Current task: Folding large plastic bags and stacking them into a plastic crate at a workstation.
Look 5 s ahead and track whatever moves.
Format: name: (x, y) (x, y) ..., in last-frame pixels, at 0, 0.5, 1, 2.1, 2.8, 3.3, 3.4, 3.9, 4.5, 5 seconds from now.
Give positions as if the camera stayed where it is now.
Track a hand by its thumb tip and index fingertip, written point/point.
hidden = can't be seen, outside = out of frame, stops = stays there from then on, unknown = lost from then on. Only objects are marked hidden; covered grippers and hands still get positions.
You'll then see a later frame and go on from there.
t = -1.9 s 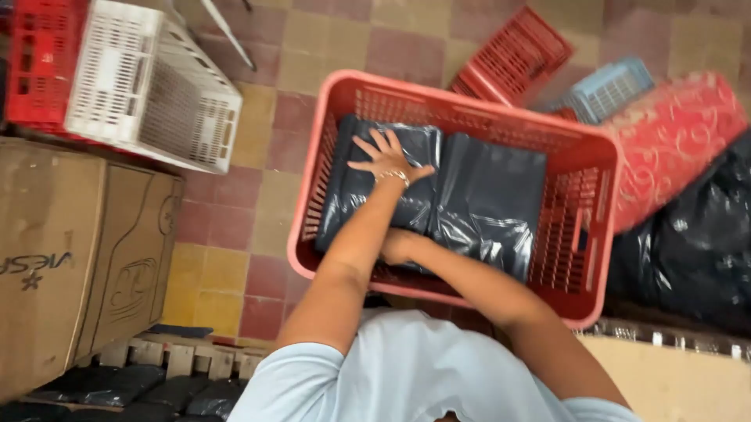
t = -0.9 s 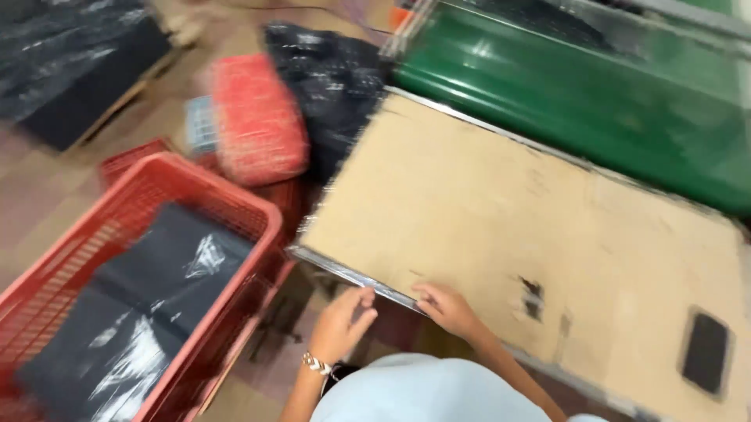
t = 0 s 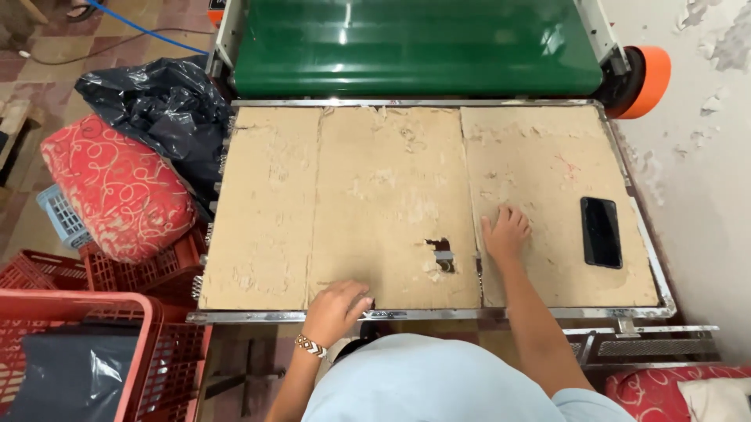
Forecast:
left hand: (369, 298)/(365, 294) (320, 213)/(319, 210) (315, 212)/(313, 213) (314, 213)/(313, 214) (315, 213)/(314, 215) (315, 216)/(314, 219) (316, 217)/(314, 219) (324, 205)/(324, 205) (367, 124)/(366, 128) (364, 91)/(373, 98)

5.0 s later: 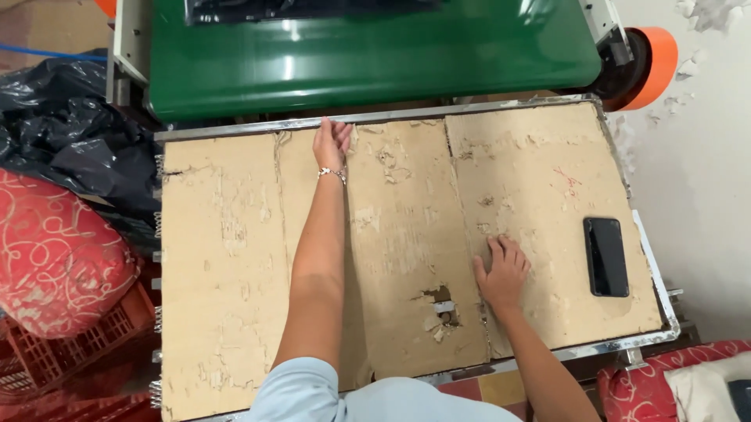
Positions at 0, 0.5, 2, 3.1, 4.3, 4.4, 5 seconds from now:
large black plastic bag: (311, 9) (328, 110) (360, 392) (360, 383) (380, 412) outside (371, 253)
left hand: (323, 116)/(334, 119) (319, 136)/(319, 145) outside/(321, 406) outside outside outside (165, 240)/(175, 248)
right hand: (475, 255)/(490, 239) (480, 259)/(493, 244) outside/(425, 380) outside outside/(587, 379) outside/(647, 412) (558, 182)/(535, 169)

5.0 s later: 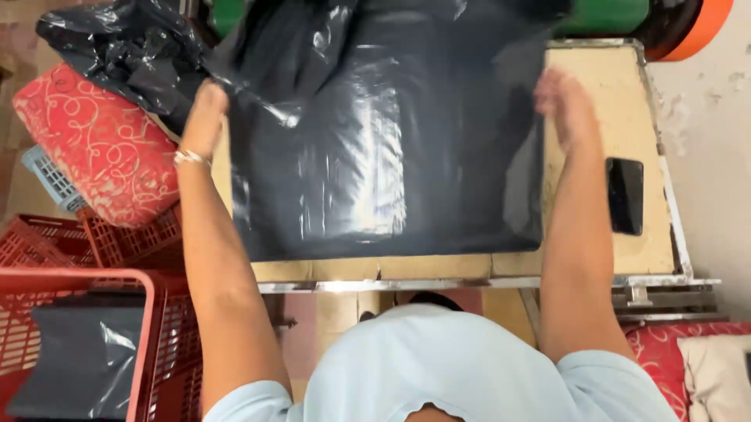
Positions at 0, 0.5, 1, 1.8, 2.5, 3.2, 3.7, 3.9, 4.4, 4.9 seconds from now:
large black plastic bag: (385, 135) (382, 127) (388, 163) (385, 139) (383, 135) (390, 155) (389, 169) (392, 179) (393, 141) (389, 174)
left hand: (218, 86)/(225, 100) (250, 221)/(242, 229) (260, 261)/(239, 265) (351, 165)/(338, 134) (363, 105)/(349, 81) (338, 116)/(325, 88) (234, 141)/(229, 115) (289, 110)/(291, 90) (266, 84)/(261, 86) (289, 232)/(287, 215)
right hand: (564, 76)/(546, 71) (509, 209)/(518, 207) (529, 243)/(546, 250) (406, 171)/(414, 138) (480, 37)/(511, 33) (510, 65)/(507, 70) (530, 116)/(519, 113) (484, 98)/(480, 79) unknown

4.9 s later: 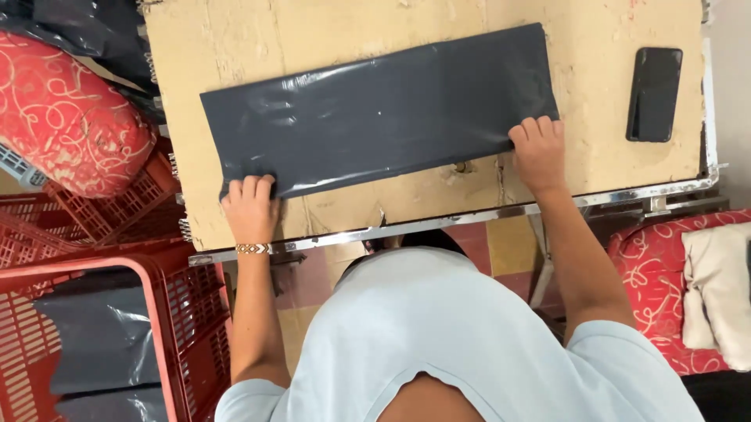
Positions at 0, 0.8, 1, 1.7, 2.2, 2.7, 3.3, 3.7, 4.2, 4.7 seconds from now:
large black plastic bag: (381, 115) (381, 115) (383, 115) (382, 116) (394, 150) (456, 134) (459, 126) (455, 125) (363, 183) (50, 411)
left hand: (277, 198)/(271, 181) (298, 157)/(258, 133) (389, 116)/(379, 75) (290, 185)/(253, 147) (354, 238)/(342, 224) (374, 143)/(371, 148) (378, 137)/(366, 140) (439, 79)/(415, 51) (296, 268)/(276, 255) outside
right hand: (525, 135)/(517, 138) (438, 127)/(467, 85) (365, 115)/(374, 66) (475, 90)/(510, 59) (358, 229)/(353, 201) (470, 186)/(456, 183) (466, 201)/(465, 198) (474, 208)/(476, 198) (387, 183)/(393, 162) (103, 344)/(19, 344)

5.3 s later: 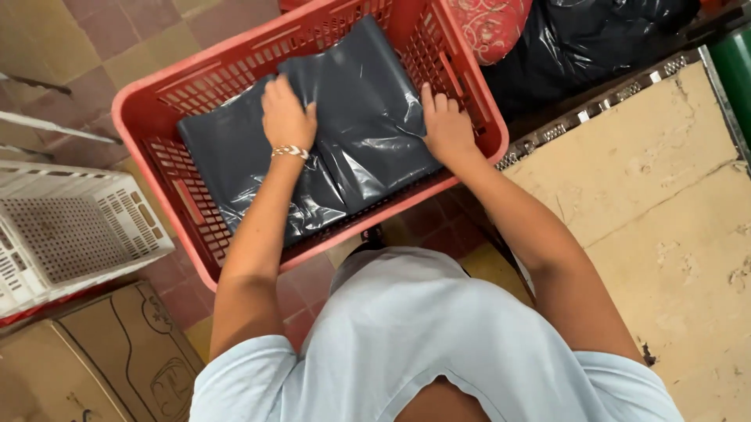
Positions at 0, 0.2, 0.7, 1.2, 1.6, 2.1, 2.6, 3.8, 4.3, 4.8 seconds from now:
large black plastic bag: (358, 115) (358, 119) (362, 108) (365, 108) (375, 109) stops
left hand: (320, 104)/(295, 86) (392, 84)/(359, 55) (402, 88)/(354, 54) (403, 90)/(356, 55) (403, 88)/(361, 58) (620, 207)/(618, 183) outside outside outside outside
right hand: (418, 142)/(424, 97) (375, 180)/(404, 168) (344, 177)/(411, 179) (360, 181)/(415, 183) (402, 200)/(407, 190) (608, 301)/(596, 297) (716, 368)/(714, 365) (704, 381)/(711, 385) (708, 381)/(717, 384) (701, 378)/(711, 383)

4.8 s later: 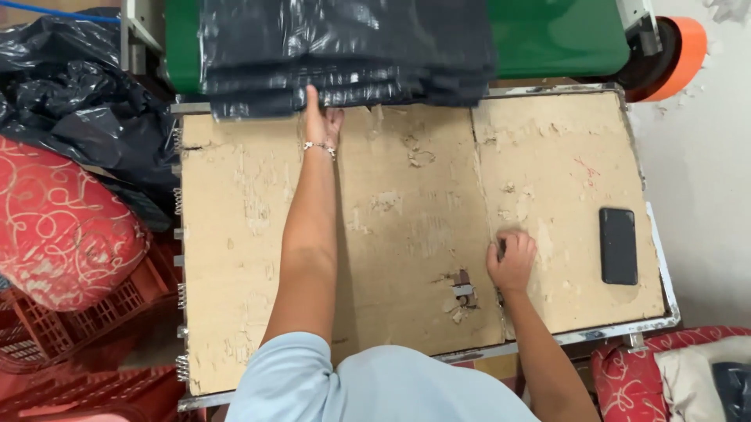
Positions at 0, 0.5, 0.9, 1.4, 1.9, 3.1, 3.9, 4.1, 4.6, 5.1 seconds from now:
large black plastic bag: (346, 53) (363, 207) (366, 380) (423, 421) (395, 220) (391, 234) (396, 229) (390, 221) (386, 217) (371, 198)
left hand: (311, 81)/(321, 94) (312, 238)/(317, 231) outside (234, 408)/(209, 397) (248, 277)/(220, 283) (235, 327)/(235, 336) (359, 348)/(345, 318) (317, 322)/(281, 295) (369, 229)/(365, 194) (347, 170)/(335, 140)
right hand: (493, 242)/(500, 237) (501, 250)/(512, 239) (514, 297)/(524, 284) outside (528, 249)/(535, 243) (541, 284)/(545, 291) (433, 335)/(440, 302) (459, 286)/(474, 256) (378, 248)/(372, 213) (447, 111)/(465, 94)

